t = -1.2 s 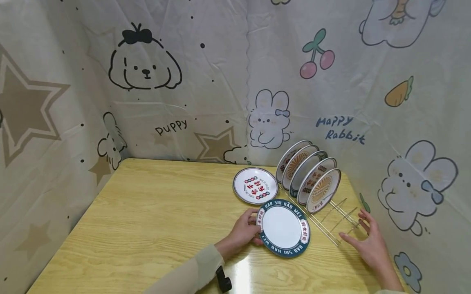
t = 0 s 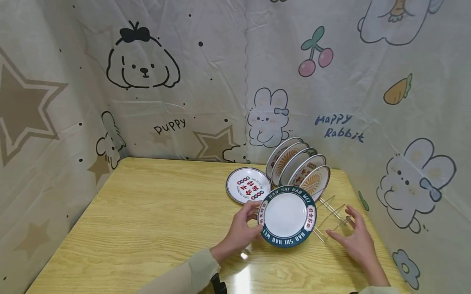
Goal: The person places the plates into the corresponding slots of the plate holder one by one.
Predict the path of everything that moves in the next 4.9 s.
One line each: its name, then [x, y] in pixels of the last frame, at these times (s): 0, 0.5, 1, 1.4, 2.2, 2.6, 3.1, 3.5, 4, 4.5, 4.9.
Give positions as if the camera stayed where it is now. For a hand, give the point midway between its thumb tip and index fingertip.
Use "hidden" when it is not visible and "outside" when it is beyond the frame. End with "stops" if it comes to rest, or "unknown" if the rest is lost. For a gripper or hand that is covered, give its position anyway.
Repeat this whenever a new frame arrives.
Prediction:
white plate with teal lettered rim: [287, 216] [284, 203] [285, 195] [290, 192] [301, 193] [307, 196] [309, 199] stops
left hand: [262, 213] [261, 204] [264, 197] [269, 196] [281, 199] [286, 202] [290, 204] [292, 202] stops

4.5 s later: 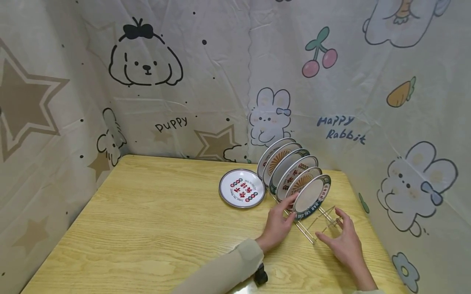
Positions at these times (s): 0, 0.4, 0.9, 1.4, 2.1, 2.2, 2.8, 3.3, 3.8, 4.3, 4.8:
white plate with teal lettered rim: [312, 197] [312, 197] [312, 198] [322, 197] stops
left hand: [294, 202] [295, 202] [294, 202] [279, 197] [231, 180] [226, 179] [222, 182] [222, 184] [219, 187] [218, 188] [214, 190]

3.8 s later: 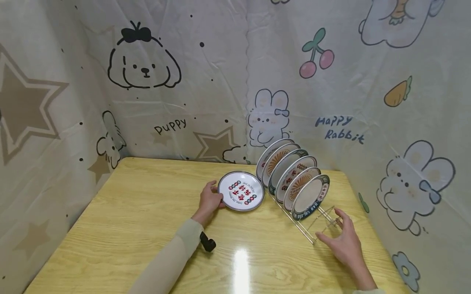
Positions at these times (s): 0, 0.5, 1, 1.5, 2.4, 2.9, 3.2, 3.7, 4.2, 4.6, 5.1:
white plate with red characters: [241, 191] [237, 194] [233, 195] [235, 193] [251, 200] [263, 207] [267, 206] [278, 207] [289, 203] [300, 203] [310, 203]
left hand: [219, 188] [218, 189] [213, 191] [216, 196] [230, 206] [242, 212] [246, 212] [256, 211] [267, 208] [278, 208] [289, 208]

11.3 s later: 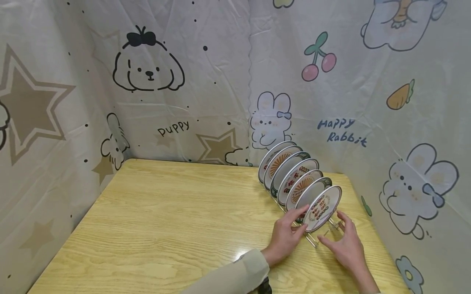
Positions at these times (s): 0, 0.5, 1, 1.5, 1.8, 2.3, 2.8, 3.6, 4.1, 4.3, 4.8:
white plate with teal lettered rim: [311, 194] [311, 194] [311, 194] [311, 195] [310, 195] [302, 194] [288, 190] [257, 187] [246, 185] [243, 183] [238, 182]
white plate with red characters: [322, 209] [322, 207] [322, 207] [322, 208] [321, 208] [313, 209] [295, 210] [257, 208] [246, 206] [242, 206] [238, 204]
wire rack with upright plates: [299, 194] [299, 194] [299, 194] [298, 194] [298, 194] [293, 190] [282, 185] [257, 181] [247, 180] [244, 179] [239, 177]
left hand: [305, 214] [313, 232] [323, 232] [325, 228] [325, 228] [313, 231] [290, 231] [244, 222] [231, 221] [228, 220] [225, 218]
right hand: [326, 221] [336, 216] [342, 215] [340, 213] [339, 214] [331, 219] [311, 224] [268, 226] [257, 224] [254, 223] [249, 221]

